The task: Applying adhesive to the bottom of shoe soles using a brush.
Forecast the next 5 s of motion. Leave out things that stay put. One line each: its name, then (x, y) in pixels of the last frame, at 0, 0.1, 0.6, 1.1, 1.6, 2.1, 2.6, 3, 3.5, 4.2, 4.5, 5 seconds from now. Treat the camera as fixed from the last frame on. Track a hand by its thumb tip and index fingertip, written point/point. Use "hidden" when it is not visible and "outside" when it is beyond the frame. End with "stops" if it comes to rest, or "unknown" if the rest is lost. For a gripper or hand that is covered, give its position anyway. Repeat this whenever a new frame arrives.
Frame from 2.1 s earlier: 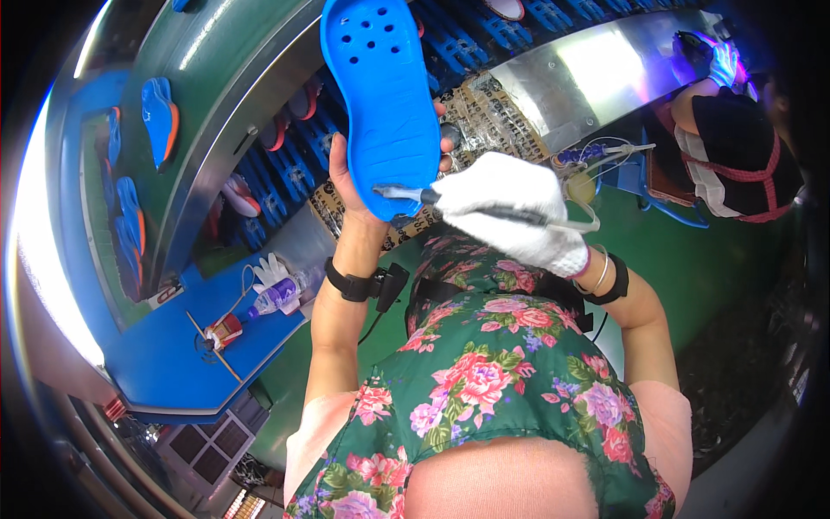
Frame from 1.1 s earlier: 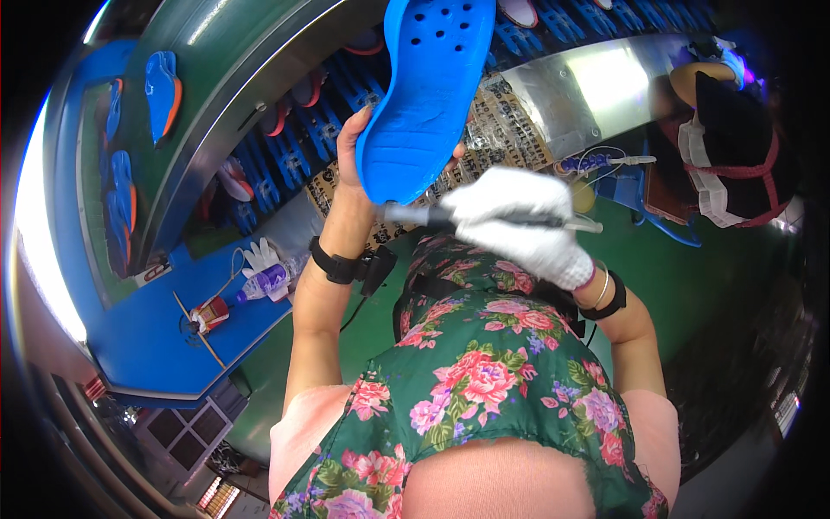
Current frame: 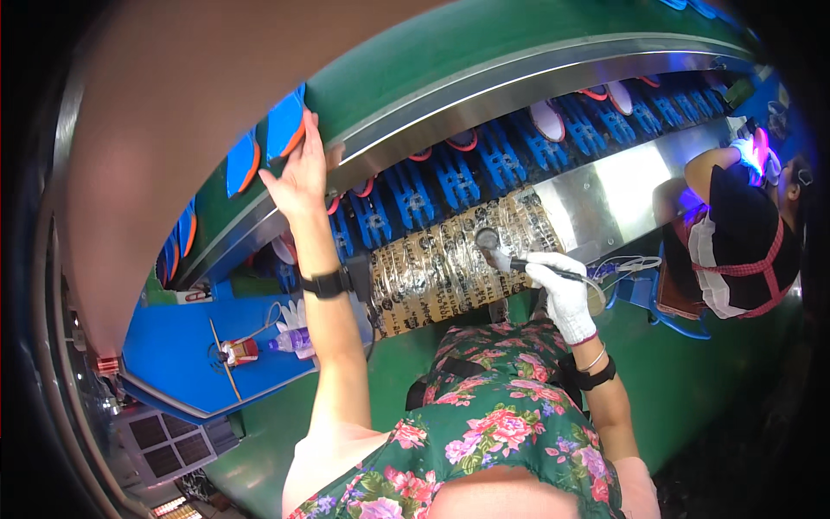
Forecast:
black-handled glue brush: (532, 267) (535, 269) (575, 259) (609, 251) (585, 241) (560, 224) (502, 246) (480, 222) (463, 256) (476, 277) (478, 278) (494, 298)
blue and orange shoe sole: hidden hidden hidden outside (475, 24) (428, 240) (461, 258) (469, 260) (458, 255) (442, 240) (436, 233) (428, 221)
left hand: (260, 162)/(307, 118) (277, 168)/(325, 130) (576, 36)/(558, 19) outside (439, 30)/(433, 17) (446, 266)/(439, 221) (387, 253)/(449, 217) (417, 252)/(465, 223) (402, 247)/(458, 220) (377, 242)/(455, 217) (376, 232)/(468, 220) (376, 221)/(457, 220)
right hand: (532, 270)/(532, 257) (535, 273)/(535, 261) (575, 261)/(571, 249) (605, 253)/(601, 245) (583, 245)/(576, 234) (577, 231)/(566, 211) (502, 259)/(498, 234) (486, 254)/(483, 236) (482, 267)/(473, 248) (476, 299)/(466, 285) (479, 302)/(467, 289) (492, 312)/(489, 298)

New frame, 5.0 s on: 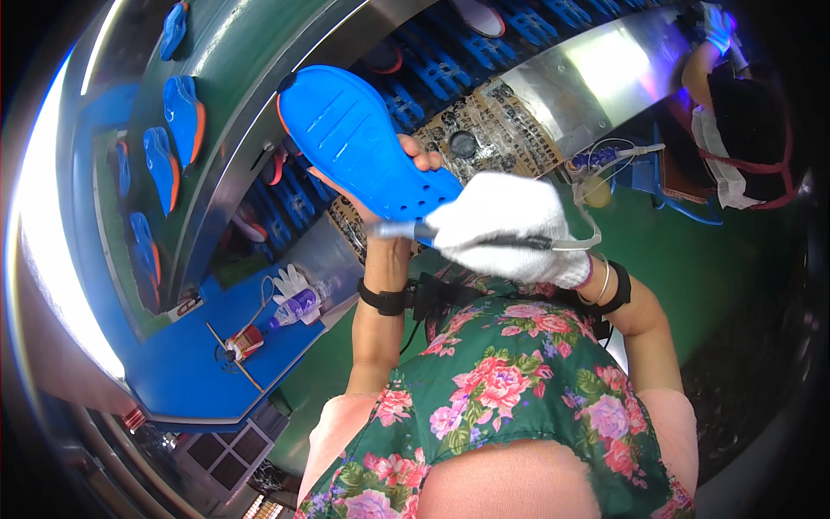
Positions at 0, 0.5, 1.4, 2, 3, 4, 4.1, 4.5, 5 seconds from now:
black-handled glue brush: (454, 236) (474, 239) (480, 232) (512, 160) (474, 105) (492, 180) (489, 178) (481, 210) (486, 233)
blue and orange shoe sole: (366, 158) (391, 150) (428, 150) (451, 155) (455, 143) (421, 121) (420, 118) (413, 112) (417, 104)
left hand: (310, 178)/(398, 148) (309, 161)/(398, 115) (355, 113)/(454, 124) (421, 155)/(438, 136) (417, 177)/(471, 145) (362, 149)/(424, 92) (358, 151)/(419, 92) (342, 146)/(427, 89) (344, 138)/(434, 93)
right hand: (457, 252)/(446, 240) (475, 261)/(459, 253) (480, 245)/(469, 240) (502, 166)/(496, 152) (487, 148)/(461, 116) (486, 190)/(485, 174) (486, 199)/(479, 180) (478, 230)/(465, 218) (487, 248)/(480, 238)

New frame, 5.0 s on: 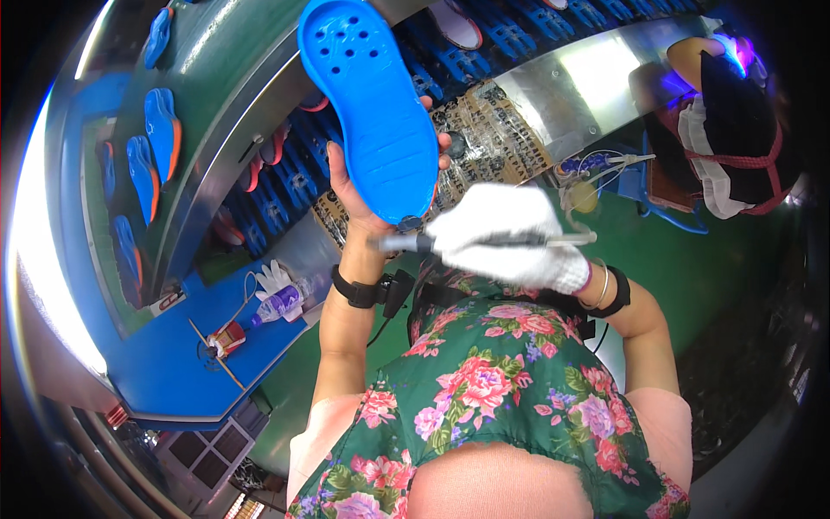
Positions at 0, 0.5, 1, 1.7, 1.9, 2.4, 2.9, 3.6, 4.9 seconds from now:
black-handled glue brush: (454, 241) (463, 214) (458, 250) (468, 113) (485, 178) (496, 160) (531, 152) (582, 148) (451, 224)
blue and orange shoe sole: (373, 110) (430, 116) (421, 117) (421, 146) (342, 151) (180, 108) (158, 133) stops
left hand: (315, 141)/(409, 94) (354, 130)/(436, 112) (350, 130)/(437, 107) (373, 160)/(445, 142) (294, 192)/(380, 133) (174, 161)/(202, 98) outside unknown
right hand: (455, 256)/(447, 246) (471, 230)/(464, 222) (457, 261)/(450, 254) (480, 145)/(462, 130) (495, 194)/(488, 175) (495, 166)/(490, 151) (530, 156)/(523, 141) (579, 151)/(572, 142) (458, 238)/(451, 208)

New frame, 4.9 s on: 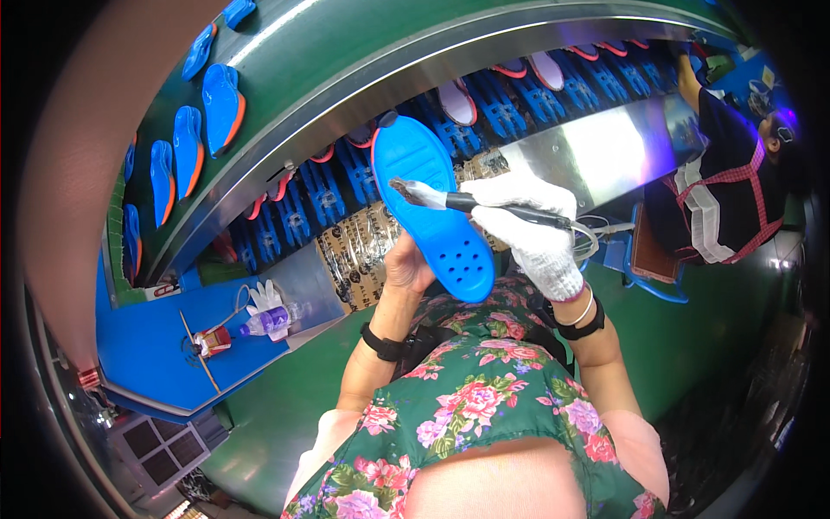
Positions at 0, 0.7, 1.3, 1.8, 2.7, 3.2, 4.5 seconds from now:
black-handled glue brush: (477, 205) (450, 211) (454, 240) (485, 240) (470, 281) (482, 280) (525, 202)
blue and orange shoe sole: (432, 210) (435, 218) (425, 207) (419, 203) (418, 184) (451, 191) (468, 197)
left hand: (404, 232)/(439, 190) (375, 210)/(430, 181) (369, 202)/(412, 183) (349, 191)/(434, 174) (351, 161)/(437, 155) (407, 135)/(478, 167) (419, 208)/(482, 192)
right hand: (482, 217)/(479, 192) (467, 211)/(459, 190) (455, 260)/(441, 247) (481, 255)/(478, 235) (468, 295)/(457, 285) (477, 298)/(470, 287) (526, 217)/(529, 200)

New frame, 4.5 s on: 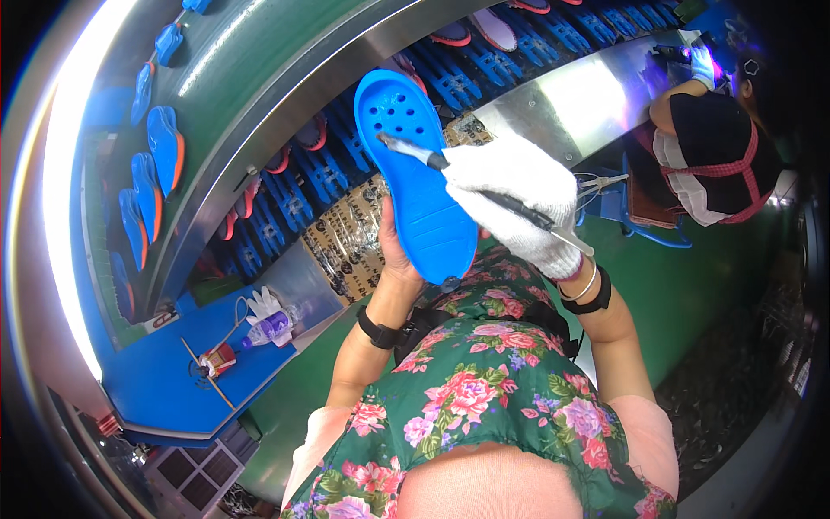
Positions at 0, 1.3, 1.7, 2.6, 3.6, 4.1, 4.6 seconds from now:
black-handled glue brush: (460, 175) (430, 226) (440, 250) (452, 263) (456, 163) (482, 157) (519, 158)
blue and orange shoe sole: (415, 175) (377, 149) (374, 151) (405, 141) (386, 152) (192, 132) (179, 123)
left hand: (364, 199)/(430, 166) (340, 173)/(413, 136) (327, 166)/(409, 125) (344, 151)/(430, 125) (328, 174)/(408, 145) (165, 162)/(199, 98) outside
right hand: (467, 192)/(462, 172) (435, 246)/(426, 229) (441, 256)/(435, 247) (457, 277)/(450, 264) (465, 179)/(458, 162) (490, 162)/(483, 148) (521, 159)/(515, 148)

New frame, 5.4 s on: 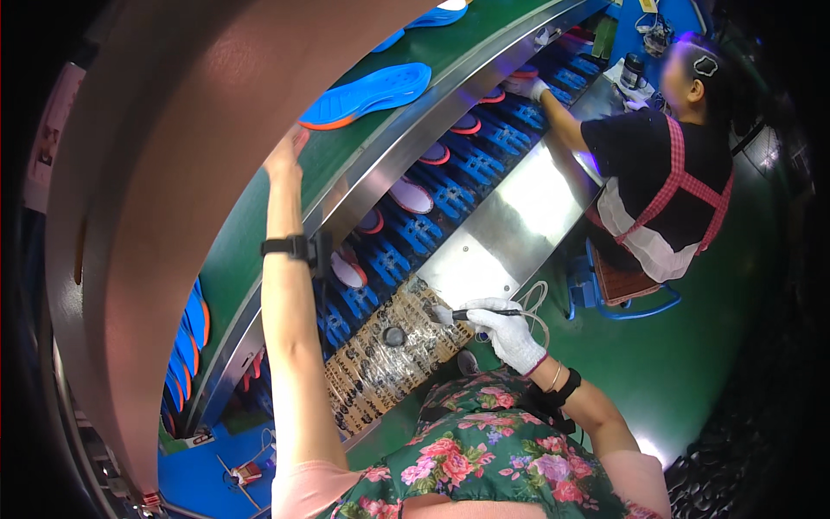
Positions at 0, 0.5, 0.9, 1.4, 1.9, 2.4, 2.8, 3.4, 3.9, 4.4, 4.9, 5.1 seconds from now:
black-handled glue brush: (473, 314) (453, 340) (452, 346) (371, 386) (346, 394) (329, 411) (328, 412) (339, 411) (351, 433) (363, 422) (383, 439) (381, 433)
blue and orange shoe sole: (367, 96) (354, 107) (301, 315) (393, 411) (347, 400) (355, 383) (345, 378) (336, 379) (318, 382) (315, 381) (338, 370) (350, 370)
left hand: (296, 122)/(288, 126) (309, 129)/(304, 137) (230, 299)/(208, 281) (344, 383)/(377, 369) (302, 399)/(347, 380) (311, 393)/(344, 359) (305, 391)/(339, 358) (295, 385)/(331, 353) (285, 389)/(332, 373) (278, 386)/(322, 361) (290, 361)/(349, 349) (297, 353)/(359, 347)
right hand: (474, 316)/(470, 307) (451, 341)/(446, 332) (454, 348)/(451, 338) (375, 389)/(365, 375) (347, 403)/(337, 391) (339, 423)/(321, 417) (342, 413)/(323, 403) (349, 420)/(333, 419) (362, 439)/(349, 435) (372, 435)/(356, 433) (387, 450)/(371, 449) (387, 443)/(372, 441)

